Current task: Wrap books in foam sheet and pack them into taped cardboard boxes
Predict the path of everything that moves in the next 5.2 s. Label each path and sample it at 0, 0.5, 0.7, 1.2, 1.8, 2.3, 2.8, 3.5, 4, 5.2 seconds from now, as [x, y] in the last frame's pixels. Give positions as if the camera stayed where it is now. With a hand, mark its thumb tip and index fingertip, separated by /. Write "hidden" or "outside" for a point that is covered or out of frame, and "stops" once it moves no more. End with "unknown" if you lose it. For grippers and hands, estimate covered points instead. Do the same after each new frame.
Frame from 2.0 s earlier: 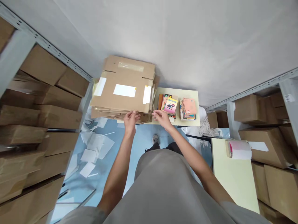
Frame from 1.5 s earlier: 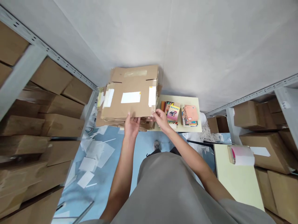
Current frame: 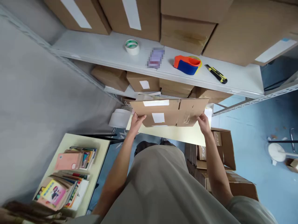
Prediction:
small cardboard box with white labels: [168, 112] [175, 115] [174, 116] [178, 113] [178, 109] [178, 113] [178, 113] [177, 111] [176, 109] [176, 109]
orange and blue tape dispenser: [187, 65] [187, 65] [187, 65] [187, 65] [187, 65] [187, 65] [187, 65] [187, 65] [186, 65] [176, 101]
right hand: [195, 117]/[195, 114] [192, 120]/[193, 116] [194, 119]/[192, 117] [194, 117]/[192, 115] [199, 123]/[195, 114] [195, 115]/[197, 108] [194, 115]/[193, 111] [194, 111]/[192, 111] [187, 72]/[190, 63] [172, 105]/[174, 104]

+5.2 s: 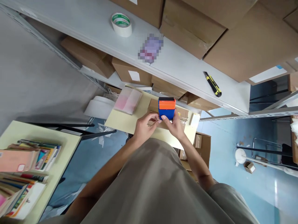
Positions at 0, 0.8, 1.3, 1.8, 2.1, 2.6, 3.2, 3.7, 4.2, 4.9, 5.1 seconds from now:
small cardboard box with white labels: [175, 117] [175, 117] [175, 117] [175, 117] [175, 117] [175, 117] [150, 112] [149, 113] [151, 115] [158, 115] [160, 115]
orange and blue tape dispenser: [167, 108] [166, 116] [161, 117] [180, 113] [183, 113] [176, 109] [159, 109] [154, 110] [151, 110] [181, 113] [181, 114]
left hand: [162, 120]/[159, 119] [161, 106]/[158, 109] [149, 108]/[149, 111] [140, 101]/[139, 105] [140, 101]/[140, 106] [142, 106]/[141, 112] [147, 110]/[148, 115] [150, 112]/[147, 110] [155, 120]/[155, 115] [154, 120]/[156, 113] [153, 120]/[154, 112]
right hand: [162, 116]/[164, 112] [166, 126]/[170, 119] [156, 118]/[167, 120] [171, 112]/[184, 119] [173, 112]/[187, 119] [164, 106]/[180, 113] [143, 106]/[161, 111] [137, 106]/[156, 111] [135, 107]/[154, 111] [170, 112]/[186, 115] [172, 113]/[186, 118]

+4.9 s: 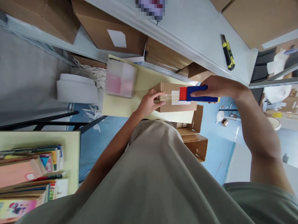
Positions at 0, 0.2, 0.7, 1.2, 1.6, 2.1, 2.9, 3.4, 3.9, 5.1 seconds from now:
small cardboard box with white labels: [172, 98] [175, 99] [177, 106] [177, 103] [183, 104] [183, 103] [173, 100] [173, 100] [177, 100] [181, 101]
orange and blue tape dispenser: [197, 94] [197, 95] [182, 99] [197, 99] [193, 102] [198, 102] [215, 106] [199, 106] [201, 105] [206, 32]
left hand: [163, 103]/[164, 94] [162, 103]/[162, 94] [158, 102]/[158, 97] [163, 105]/[163, 96] [165, 102]/[162, 96] [160, 95]/[158, 95] [150, 94]/[147, 92] [151, 94]/[148, 92] [156, 93]/[152, 89] [160, 95]/[152, 90]
right hand: [189, 95]/[205, 97] [191, 97]/[202, 99] [177, 102]/[189, 99] [191, 100]/[201, 101] [187, 102]/[195, 104] [195, 103]/[198, 104] [213, 108]/[216, 110] [194, 107]/[198, 107] [200, 105]/[203, 109] [193, 95]/[199, 87]

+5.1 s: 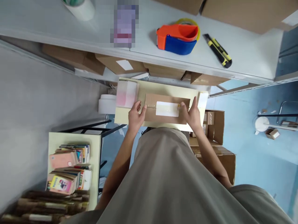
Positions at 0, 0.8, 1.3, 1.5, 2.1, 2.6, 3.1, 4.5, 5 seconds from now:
small cardboard box with white labels: [166, 110] [170, 108] [163, 106] [163, 106] [164, 103] [164, 103] [167, 89] stops
left hand: [147, 105]/[143, 100] [146, 107]/[146, 106] [144, 115]/[144, 114] [143, 103]/[144, 105] [137, 105]/[143, 105] [140, 106]/[139, 103] [132, 99]/[129, 97] [110, 96]/[114, 100] [121, 96]/[124, 99]
right hand: [181, 102]/[193, 92] [190, 112]/[189, 103] [181, 114]/[179, 114] [182, 105]/[179, 106] [191, 109]/[182, 111] [186, 105]/[190, 115] [170, 107]/[169, 100] [128, 99]/[131, 97] [128, 95]/[127, 99]

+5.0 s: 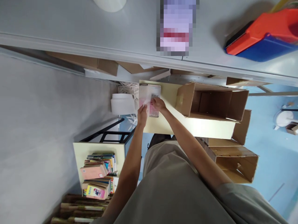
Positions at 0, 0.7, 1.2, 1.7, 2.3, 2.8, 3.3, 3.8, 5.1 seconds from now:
small cardboard box with white labels: [211, 103] [211, 103] [211, 103] [211, 103] [211, 103] [211, 103] [211, 103] [211, 103] [203, 121]
pink book wrapped in white foam sheet: [149, 100] [151, 101] [152, 104] [218, 147] [268, 121] [240, 111] [206, 110] [199, 108] [202, 120]
left hand: [147, 103]/[149, 106] [162, 111]/[159, 103] [151, 109]/[150, 104] [203, 148]/[207, 135] [253, 117]/[269, 103] [229, 105]/[233, 98] [200, 107]/[202, 103] [198, 110]/[197, 103] [189, 133]/[186, 127]
right hand: [151, 99]/[151, 104] [159, 99]/[159, 105] [157, 104]/[157, 108] [253, 157]/[225, 141] [292, 106]/[285, 104] [257, 100]/[248, 99] [211, 102]/[209, 104] [207, 102]/[202, 102] [217, 134]/[215, 129]

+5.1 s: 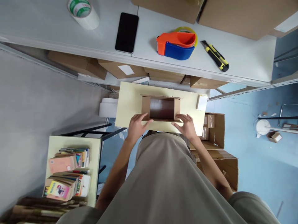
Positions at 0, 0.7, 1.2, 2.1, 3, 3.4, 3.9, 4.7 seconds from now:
orange and blue tape dispenser: [176, 45] [176, 45] [176, 45] [176, 45] [163, 77] [157, 107] [157, 109] [167, 105]
left hand: [150, 120]/[149, 115] [148, 110]/[148, 104] [145, 107]/[148, 106] [118, 28]/[120, 11] [147, 107]/[149, 104] [143, 107]/[146, 105] [145, 105]/[147, 109] [127, 102]/[128, 106]
right hand: [174, 120]/[175, 118] [177, 110]/[177, 102] [171, 105]/[171, 101] [135, 32]/[131, 18] [163, 89]/[170, 81] [158, 111]/[161, 110] [158, 115]/[163, 111] [164, 109]/[178, 108]

